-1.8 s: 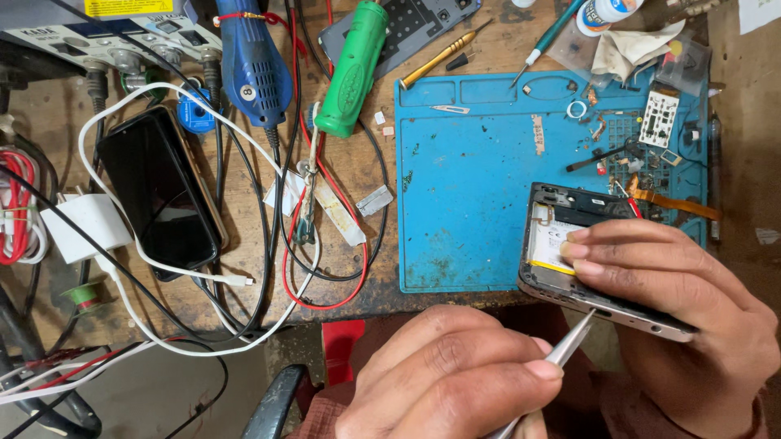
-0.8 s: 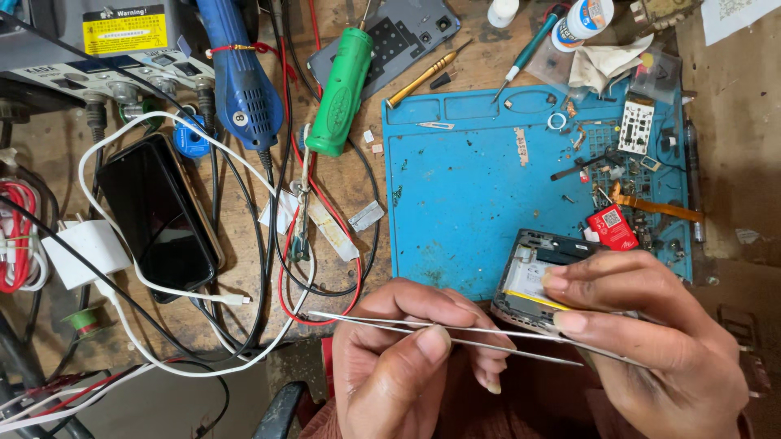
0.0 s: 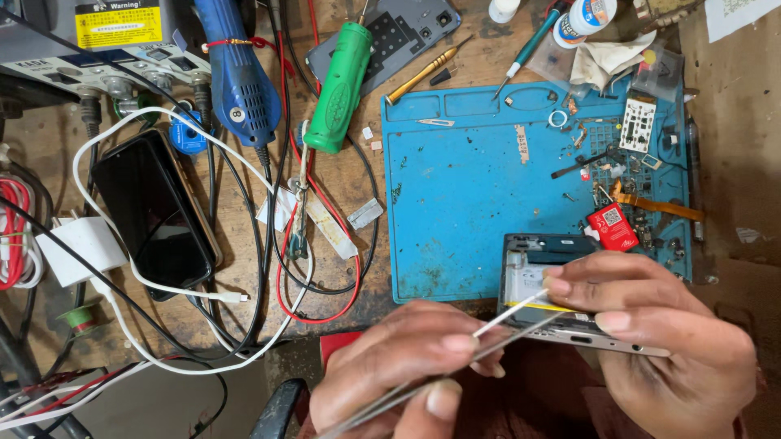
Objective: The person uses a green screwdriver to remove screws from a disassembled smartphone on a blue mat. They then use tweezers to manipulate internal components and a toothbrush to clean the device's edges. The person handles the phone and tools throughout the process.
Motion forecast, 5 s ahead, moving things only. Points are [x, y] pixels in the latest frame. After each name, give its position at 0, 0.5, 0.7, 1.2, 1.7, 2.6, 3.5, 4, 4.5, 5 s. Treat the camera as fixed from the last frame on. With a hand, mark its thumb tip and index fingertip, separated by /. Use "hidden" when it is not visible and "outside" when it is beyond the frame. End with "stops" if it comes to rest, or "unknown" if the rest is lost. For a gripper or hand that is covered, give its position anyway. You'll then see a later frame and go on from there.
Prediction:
opened smartphone with exposed battery: [576, 288] [569, 284] [566, 286] [554, 287] [553, 284] [573, 298] [566, 289] [575, 281] [578, 283] [570, 299]
metal tweezers: [445, 370] [507, 389] [509, 389] [503, 377] [503, 377] [447, 382] [553, 402] [555, 388] [540, 388] [428, 409]
left hand: [449, 379]/[459, 340] outside/[510, 399] outside/[507, 402] [506, 414]/[512, 389] [503, 436]/[508, 395] [449, 425]/[420, 375] [537, 430]/[517, 401] [547, 432]/[531, 401] [511, 428]/[515, 392] [473, 418]/[475, 387]
right hand: [576, 309]/[616, 306] [579, 316]/[605, 330] [582, 325]/[604, 325] [549, 356]/[560, 314] [548, 357]/[568, 316] [585, 335]/[635, 322] [548, 368]/[617, 313] [567, 366]/[623, 320] [590, 368]/[621, 319] [609, 373]/[631, 322]

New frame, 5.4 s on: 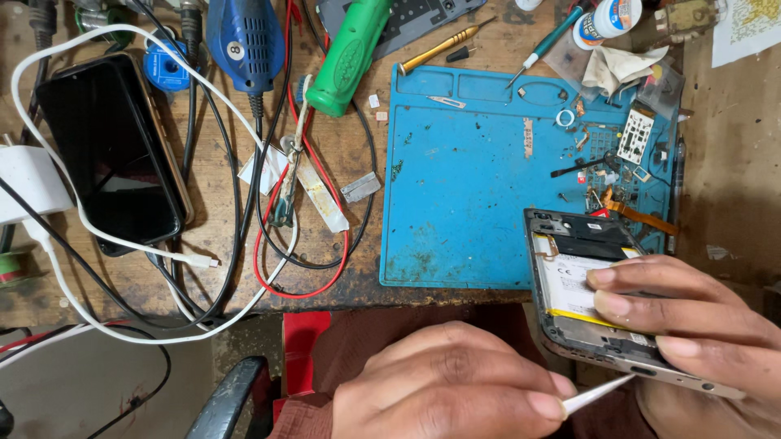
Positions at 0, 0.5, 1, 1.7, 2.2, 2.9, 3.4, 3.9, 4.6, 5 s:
opened smartphone with exposed battery: [613, 299] [606, 293] [603, 289] [588, 267] [528, 222] [509, 219] [507, 209] [494, 190] stops
metal tweezers: [574, 402] [580, 412] [581, 411] [397, 355] [392, 145] [400, 52] [397, 65] stops
left hand: outside/[541, 402] outside/[566, 426] [583, 437]/[557, 412] [434, 352]/[444, 333] [415, 111]/[429, 67] [389, 110]/[423, 63] [525, 300]/[464, 193] [507, 266]/[456, 205] [506, 272]/[476, 215] [498, 277]/[482, 188]
right hand: [624, 364]/[677, 333] [602, 374]/[655, 338] [599, 390]/[647, 336] [600, 321]/[628, 303] [524, 277]/[547, 283] [493, 286]/[500, 284] [498, 275]/[509, 244] [526, 237]/[553, 202] [525, 220]/[539, 190] [525, 223]/[558, 183]

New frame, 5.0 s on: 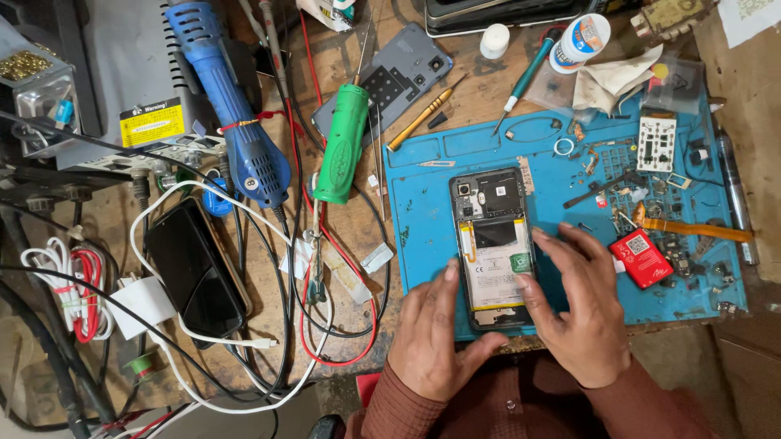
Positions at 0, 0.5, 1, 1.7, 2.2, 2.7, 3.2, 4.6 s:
gold precision screwdriver: [423, 115] [423, 115] [423, 115] [423, 115] [423, 115] [439, 88] [356, 269] [385, 306]
left hand: [502, 339]/[449, 268] [503, 343]/[447, 267] [466, 346]/[438, 316] [372, 220]/[363, 210] [402, 142]/[398, 127] [420, 115]/[427, 94] [352, 294]/[347, 244] [390, 295]/[381, 295]
right hand: [521, 278]/[541, 235] [527, 282]/[536, 250] [519, 351]/[545, 286] [512, 325]/[535, 269] [514, 306]/[528, 273] [512, 307]/[526, 272] [492, 333]/[509, 270] [487, 333]/[506, 270]

